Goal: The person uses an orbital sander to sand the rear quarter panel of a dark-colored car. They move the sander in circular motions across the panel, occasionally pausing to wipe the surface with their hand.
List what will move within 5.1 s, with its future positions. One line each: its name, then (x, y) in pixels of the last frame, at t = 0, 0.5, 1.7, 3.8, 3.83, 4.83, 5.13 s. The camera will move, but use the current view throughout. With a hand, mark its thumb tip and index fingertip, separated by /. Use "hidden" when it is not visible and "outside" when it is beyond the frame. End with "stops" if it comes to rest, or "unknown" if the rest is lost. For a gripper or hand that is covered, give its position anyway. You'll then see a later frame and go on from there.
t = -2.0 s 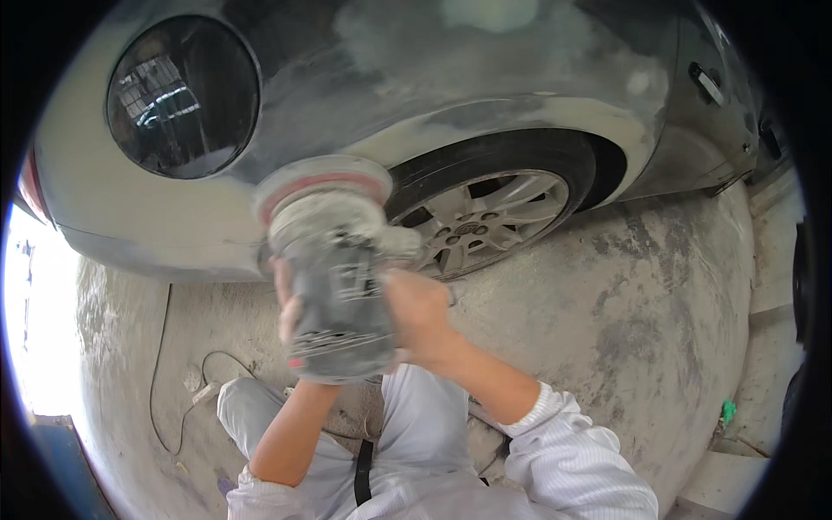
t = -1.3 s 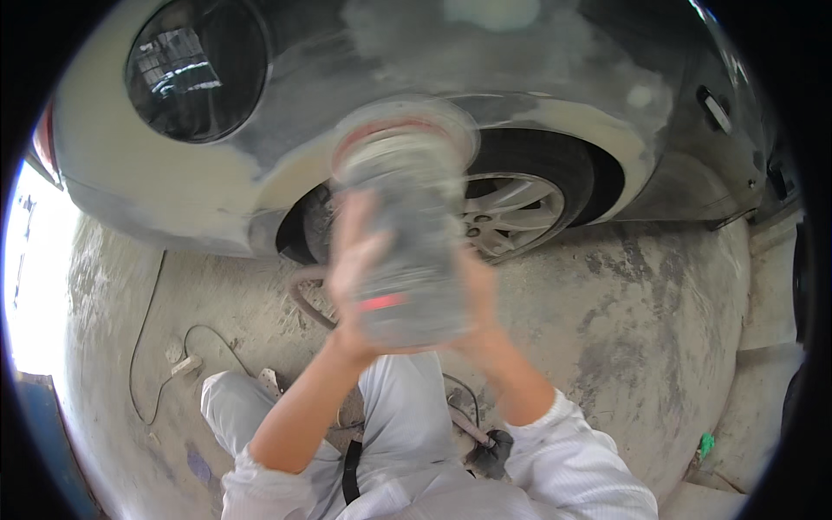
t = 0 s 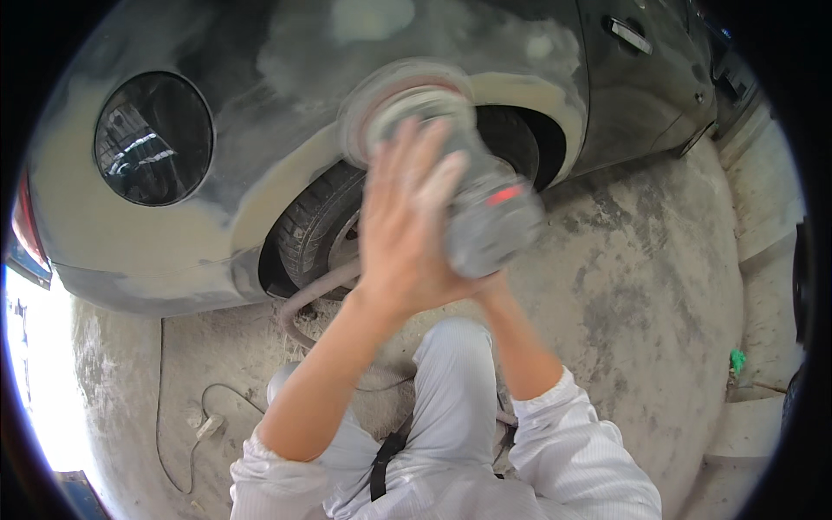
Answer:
gray orbital sander with red pad: (449, 175) (271, 247) (281, 161) outside outside outside (118, 38)
left hand: (498, 254)/(466, 155) (353, 317)/(256, 229) (374, 258)/(242, 136) (325, 6)/outside (331, 14)/outside unknown
right hand: (439, 262)/(455, 202) (320, 319)/(326, 258) (306, 274)/(316, 195) (259, 97)/(262, 73) (251, 95)/(253, 69) (282, 42)/(273, 39) (173, 122)/(195, 72)

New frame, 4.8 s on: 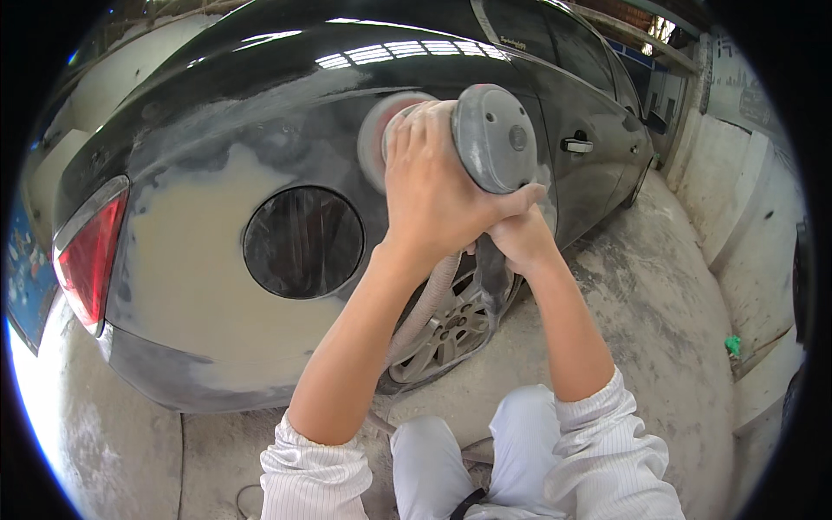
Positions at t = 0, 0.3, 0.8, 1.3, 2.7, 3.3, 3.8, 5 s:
gray orbital sander with red pad: (465, 139) (355, 159) (533, 127) (466, 133) (543, 146) (447, 172) (454, 199) (545, 203)
left hand: (515, 190)/(454, 104) (447, 202)/(363, 130) (571, 173)/(528, 107) (531, 168)/(437, 99) (575, 190)/(532, 130) (515, 208)/(405, 150) (523, 222)/(410, 171) (579, 246)/(538, 181)
right hand: (455, 211)/(447, 207) (384, 239)/(385, 208) (524, 194)/(518, 170) (475, 229)/(477, 182) (534, 214)/(543, 185) (466, 268)/(472, 221) (475, 283)/(471, 234) (540, 271)/(538, 237)

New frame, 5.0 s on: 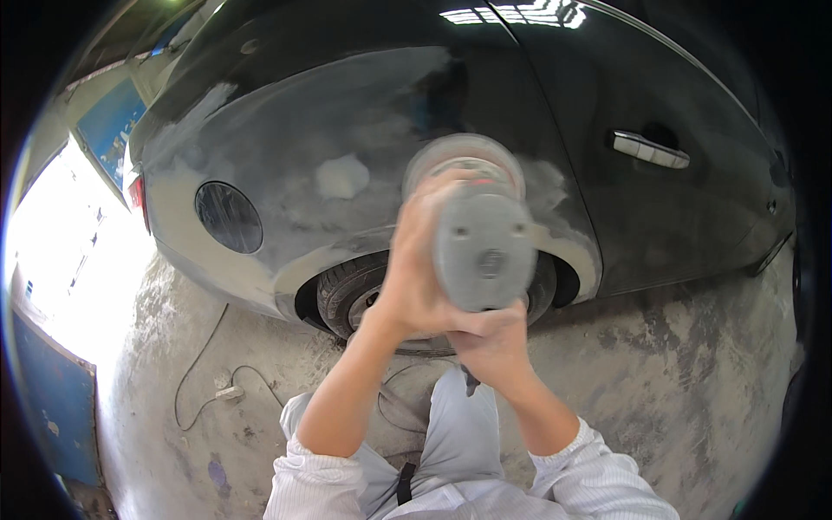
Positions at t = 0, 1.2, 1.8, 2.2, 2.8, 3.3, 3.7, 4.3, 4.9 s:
gray orbital sander with red pad: (477, 227) (401, 271) (401, 247) (509, 247) (304, 299) (390, 265) (277, 295) (290, 268) (383, 209)
left hand: (495, 318)/(458, 191) (446, 336)/(387, 228) (451, 319)/(394, 220) (518, 311)/(479, 201) (317, 364)/(275, 278) (406, 343)/(357, 243) (271, 345)/(270, 283) (319, 311)/(287, 235) (394, 284)/(371, 197)
right hand: (435, 319)/(447, 273) (412, 350)/(420, 297) (412, 335)/(424, 281) (453, 341)/(471, 288) (341, 360)/(339, 322) (368, 349)/(374, 301) (314, 362)/(312, 319) (316, 345)/(314, 285) (372, 300)/(401, 250)

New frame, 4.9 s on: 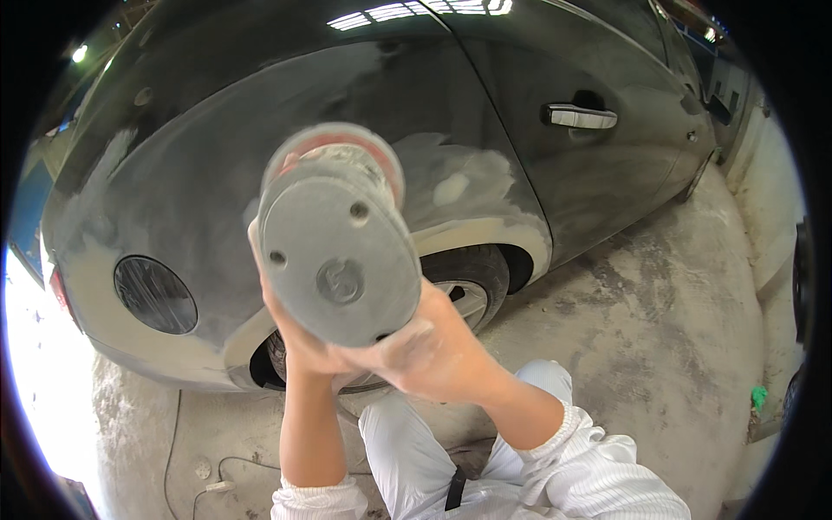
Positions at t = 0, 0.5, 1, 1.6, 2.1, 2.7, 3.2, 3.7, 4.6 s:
gray orbital sander with red pad: (338, 240) (394, 194) (377, 214) (331, 195) (313, 223) (414, 123) (425, 94) (448, 100) (478, 239)
left hand: (374, 323)/(319, 230) (460, 272)/(353, 168) (438, 288)/(299, 187) (430, 266)/(277, 158) (368, 297)/(255, 188) (520, 205)/(374, 81) (523, 174)/(411, 86) (536, 157)/(425, 69) (523, 305)/(470, 178)
right hand: (356, 349)/(370, 283) (443, 313)/(442, 237) (436, 329)/(425, 251) (415, 324)/(403, 258) (396, 332)/(384, 271) (440, 281)/(447, 214) (450, 265)/(462, 201) (451, 250)/(467, 190) (476, 332)/(484, 278)

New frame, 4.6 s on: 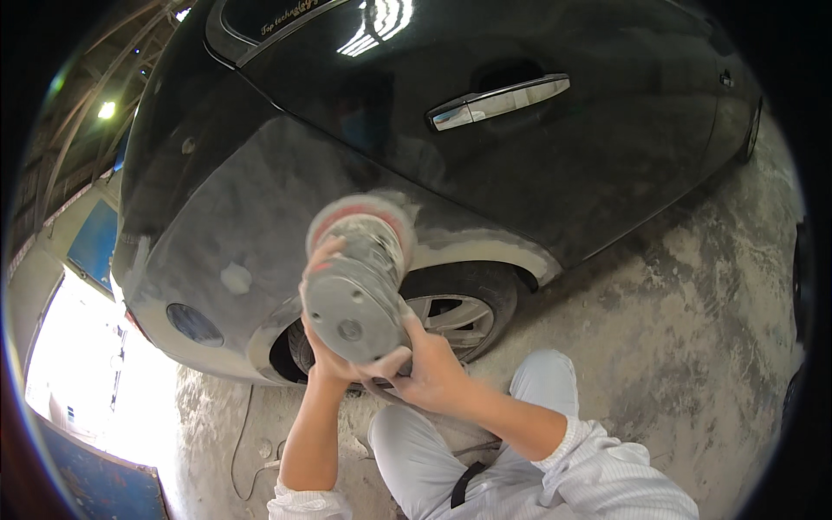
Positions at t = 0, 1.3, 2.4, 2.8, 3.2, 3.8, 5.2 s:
gray orbital sander with red pad: (355, 286) (375, 299) (410, 308) (361, 268) (367, 262) (385, 278) (376, 298)
left hand: (398, 345)/(308, 249) (421, 363)/(355, 268) (460, 369)/(400, 278) (436, 330)/(368, 232) (411, 328)/(345, 232) (429, 340)/(369, 245) (450, 357)/(390, 257)
right hand: (377, 361)/(386, 313) (391, 378)/(398, 332) (423, 375)/(424, 335) (397, 354)/(404, 306) (389, 352)/(396, 303) (391, 361)/(402, 312) (407, 376)/(412, 337)

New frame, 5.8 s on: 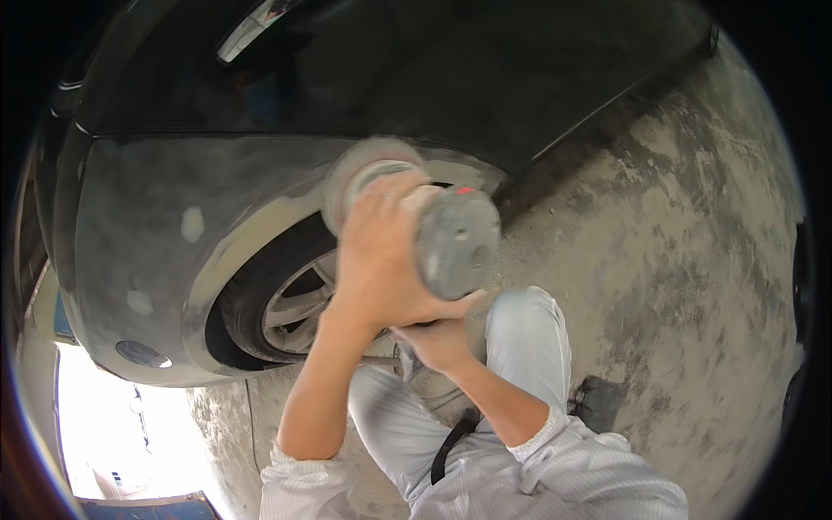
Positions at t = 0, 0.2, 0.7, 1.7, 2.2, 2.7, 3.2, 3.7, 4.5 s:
gray orbital sander with red pad: (429, 224) (359, 242) (311, 274) (211, 363) (322, 266) (192, 356) (371, 231) (222, 386) (213, 390)
left hand: (462, 286)/(429, 189) (427, 300)/(371, 199) (375, 334)/(291, 255) (220, 383)/(189, 364) (362, 332)/(264, 271) (190, 373)/(163, 343) (411, 315)/(308, 227) (209, 436)/(207, 402) (201, 431)/(197, 403)
right hand: (381, 323)/(389, 308) (360, 335)/(363, 315) (336, 355)/(333, 318) (278, 397)/(262, 364) (339, 340)/(334, 304) (264, 397)/(250, 356) (390, 321)/(381, 293) (276, 400)/(261, 382) (264, 403)/(249, 380)

